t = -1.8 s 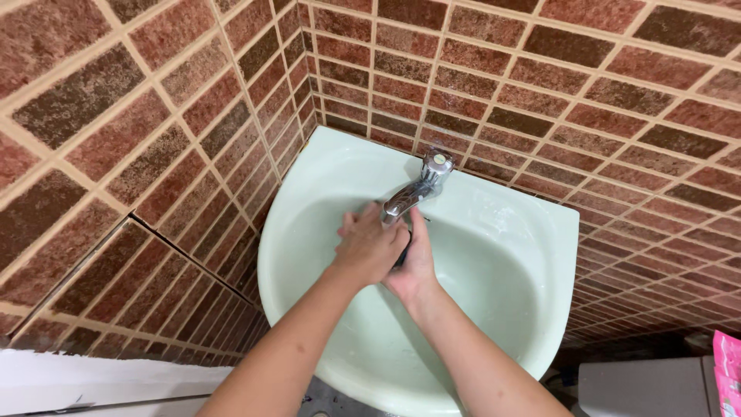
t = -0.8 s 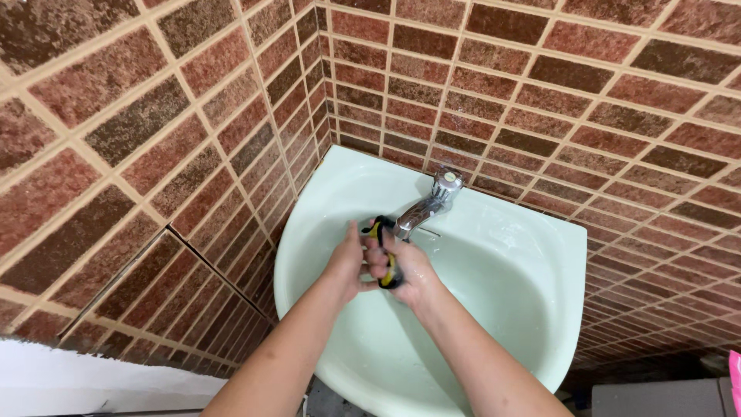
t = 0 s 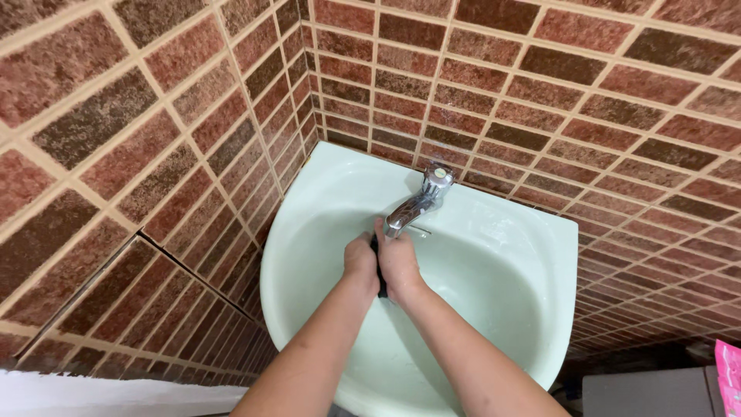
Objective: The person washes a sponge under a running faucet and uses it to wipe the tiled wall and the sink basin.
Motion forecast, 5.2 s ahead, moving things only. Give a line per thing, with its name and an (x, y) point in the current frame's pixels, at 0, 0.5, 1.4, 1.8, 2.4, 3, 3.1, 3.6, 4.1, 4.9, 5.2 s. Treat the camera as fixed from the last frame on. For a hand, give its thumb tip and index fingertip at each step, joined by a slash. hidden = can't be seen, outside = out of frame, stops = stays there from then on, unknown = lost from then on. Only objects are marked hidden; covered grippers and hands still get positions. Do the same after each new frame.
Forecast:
yellow and black sponge cloth: (379, 266) (382, 261) (506, 150) (375, 106) (383, 145) (503, 182) (530, 171) (570, 150) (539, 107) outside outside
left hand: (368, 233)/(379, 238) (357, 217)/(364, 233) (359, 169)/(360, 160) (358, 167)/(354, 164) (329, 150)/(331, 142) (408, 123)/outside (406, 126)/(385, 0) (404, 117)/(394, 15) (375, 88)/(384, 6) outside outside
right hand: (379, 219)/(373, 239) (393, 227)/(370, 229) (500, 202)/(482, 178) (406, 135)/(381, 103) (409, 150)/(400, 145) (526, 210)/(504, 188) (585, 181)/(539, 169) (624, 151)/(576, 127) (587, 123)/(546, 106) (328, 32)/outside outside

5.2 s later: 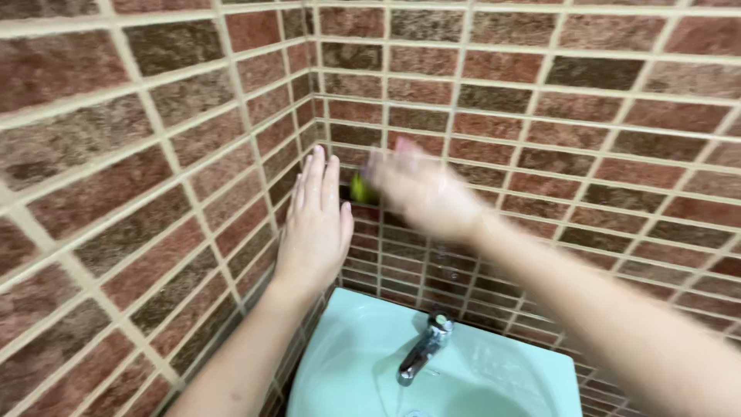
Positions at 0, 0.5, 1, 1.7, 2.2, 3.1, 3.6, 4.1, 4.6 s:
yellow and black sponge cloth: (364, 188) (511, 247) (518, 254) (491, 327) (424, 400) (414, 413) (516, 336) (490, 360) (405, 387)
left hand: (347, 204)/(331, 155) (463, 150)/(425, 72) (498, 154)/(503, 88) (376, 288)/(389, 249) (373, 364)/(368, 325) (379, 375)/(398, 386) (427, 378)/(437, 389) (411, 372)/(414, 377) (407, 369)/(406, 379)
right hand: (393, 196)/(367, 167) (551, 248)/(511, 228) (542, 269)/(523, 245) (509, 349)/(493, 324) outside/(425, 401) (418, 374)/(397, 385) (499, 301)/(503, 318) (471, 336)/(472, 344) (424, 384)/(414, 374)

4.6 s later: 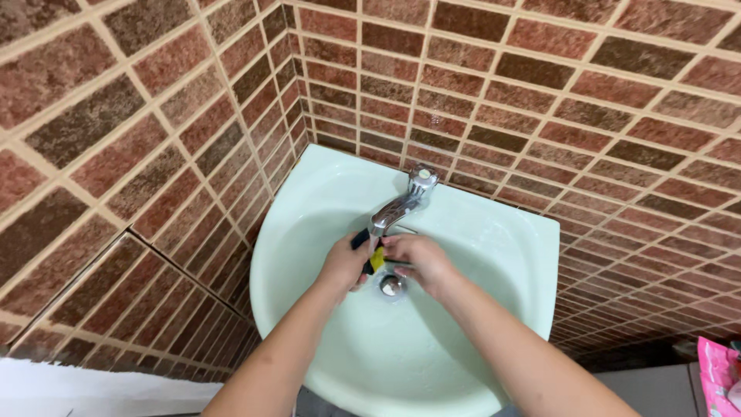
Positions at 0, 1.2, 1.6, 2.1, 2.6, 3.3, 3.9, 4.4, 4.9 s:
yellow and black sponge cloth: (372, 253) (353, 260) (363, 254) (365, 261) (361, 351) (453, 324) (371, 266) (293, 367) (341, 356)
left hand: (374, 235)/(374, 246) (300, 234)/(305, 202) (293, 235)/(302, 203) (292, 237)/(302, 203) (290, 239)/(302, 206) (292, 246)/(306, 211) (276, 289)/(288, 266) (287, 323)/(286, 313) (319, 353)/(316, 350)
right hand: (391, 249)/(382, 241) (362, 238)/(356, 239) (356, 234)/(348, 232) (367, 223)/(366, 246) (374, 369)/(360, 353) (458, 346)/(453, 331) (397, 246)/(376, 245) outside/(283, 392) (355, 374)/(358, 359)

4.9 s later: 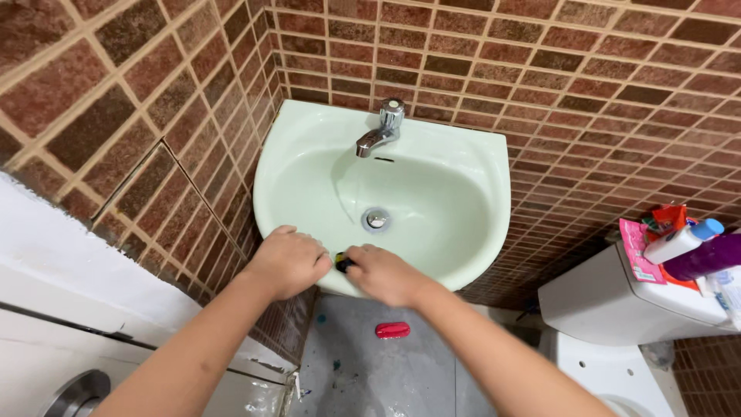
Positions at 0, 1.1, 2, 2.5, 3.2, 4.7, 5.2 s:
yellow and black sponge cloth: (344, 262) (349, 200) (263, 24) (284, 59) (351, 201) (409, 148) (388, 45)
left hand: (326, 257)/(321, 262) (271, 178)/(288, 145) (292, 103)/(278, 81) (303, 126)/(282, 96) (344, 139)/(345, 124) (365, 170)/(374, 170) (361, 160)/(369, 164)
right hand: (358, 270)/(358, 264) (357, 172)/(340, 186) outside (260, 9)/(265, 36) (359, 169)/(341, 182) (393, 121)/(392, 125) outside/(381, 15)

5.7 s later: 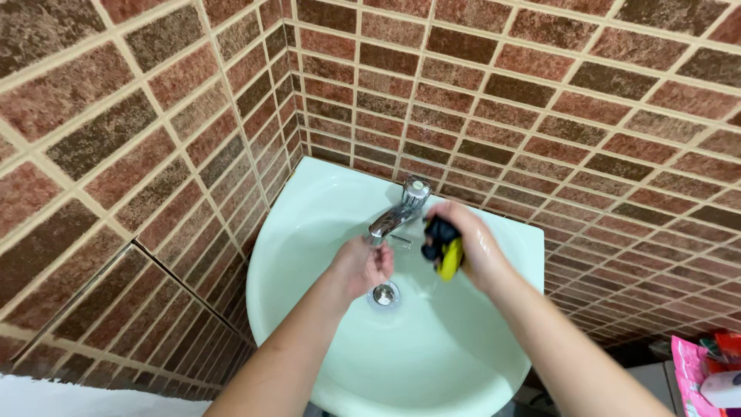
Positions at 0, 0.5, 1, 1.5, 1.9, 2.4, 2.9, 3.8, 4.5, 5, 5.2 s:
yellow and black sponge cloth: (443, 246) (444, 294) (405, 286) (354, 269) (363, 272) (360, 269) (378, 243) (362, 263) (320, 269) (380, 242) (391, 237)
left hand: (379, 241)/(380, 245) (341, 187)/(365, 191) (370, 233)/(383, 235) (314, 235)/(316, 232) (297, 243)/(301, 217) (335, 242)/(348, 257) (360, 239)/(378, 240) (358, 241)/(362, 239) (319, 198)/(329, 216) (373, 173)/(355, 188) (400, 225)/(369, 209)
right hand: (444, 207)/(434, 220) (448, 256)/(435, 266) (412, 264)/(398, 262) (372, 239)/(352, 245) (377, 235)/(355, 250) (358, 235)/(356, 247) (360, 229)/(360, 253) (379, 256)/(373, 255) (351, 264)/(326, 274) (411, 206)/(406, 208) (416, 197)/(421, 160)

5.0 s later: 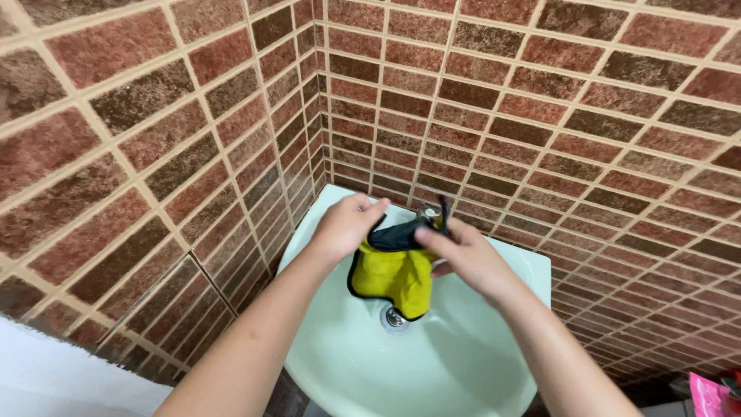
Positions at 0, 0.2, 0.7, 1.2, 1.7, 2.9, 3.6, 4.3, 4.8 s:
yellow and black sponge cloth: (394, 269) (404, 264) (398, 267) (386, 280) (394, 295) (352, 128) (378, 132) (587, 107) (431, 177)
left hand: (387, 207)/(371, 219) (412, 254)/(384, 239) (391, 268)/(381, 253) (355, 249)/(375, 253) (381, 244)/(390, 254) (318, 128)/(316, 112) (321, 148)/(322, 107) (390, 149)/(392, 69) (372, 159)/(396, 100)
right hand: (421, 236)/(417, 238) (427, 229)/(431, 195) (440, 260)/(443, 251) (427, 242)/(422, 214) (418, 236)/(425, 214) (367, 197)/(364, 164) (396, 155)/(393, 156) (595, 148)/(583, 136) (446, 196)/(419, 181)

